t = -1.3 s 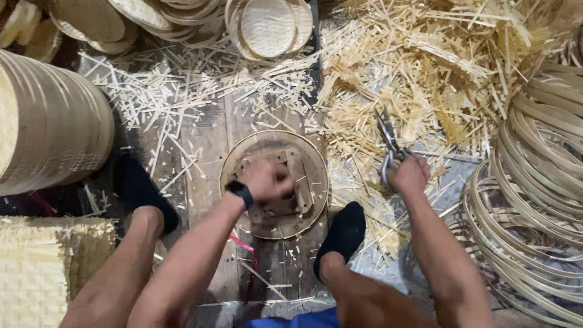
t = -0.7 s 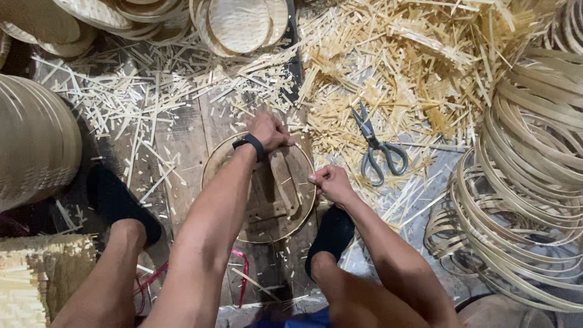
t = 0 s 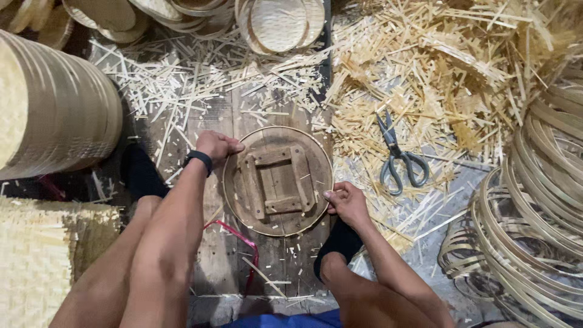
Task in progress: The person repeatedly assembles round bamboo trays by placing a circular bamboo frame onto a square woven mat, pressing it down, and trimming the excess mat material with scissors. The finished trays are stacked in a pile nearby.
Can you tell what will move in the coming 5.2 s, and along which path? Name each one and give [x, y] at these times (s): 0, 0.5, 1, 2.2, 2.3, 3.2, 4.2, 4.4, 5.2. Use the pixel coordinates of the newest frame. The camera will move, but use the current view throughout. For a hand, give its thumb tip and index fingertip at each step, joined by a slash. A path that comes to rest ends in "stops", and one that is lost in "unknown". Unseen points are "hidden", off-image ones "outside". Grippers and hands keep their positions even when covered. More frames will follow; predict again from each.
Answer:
round wooden mold: [278, 181] [281, 178] [291, 160] [325, 183] [338, 200] [274, 155] stops
round woven bamboo tray: [278, 181] [281, 178] [291, 160] [286, 131] [260, 130] [272, 149] outside outside outside
left hand: [240, 147]/[234, 146] [234, 189]/[234, 193] [275, 207]/[272, 204] [254, 156]/[245, 130] [214, 135]/[213, 124] [303, 155]/[300, 137] outside outside outside
right hand: [326, 194]/[331, 190] [330, 192]/[333, 191] [337, 185]/[340, 186] [380, 162]/[350, 149] [379, 179]/[350, 168] [335, 201]/[337, 205] [336, 196]/[336, 196] [334, 194]/[334, 194] [332, 191]/[332, 191]

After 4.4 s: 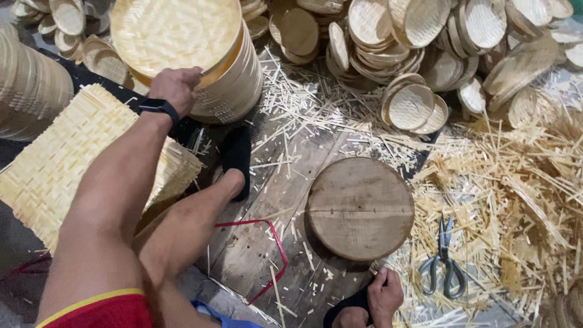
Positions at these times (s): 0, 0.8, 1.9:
round woven bamboo tray: [177, 32] [180, 36] [177, 44]
square woven bamboo mat: [77, 164] [77, 164] [42, 54]
left hand: [193, 85]/[198, 78] [192, 94]/[203, 78] [78, 166]/[17, 137]

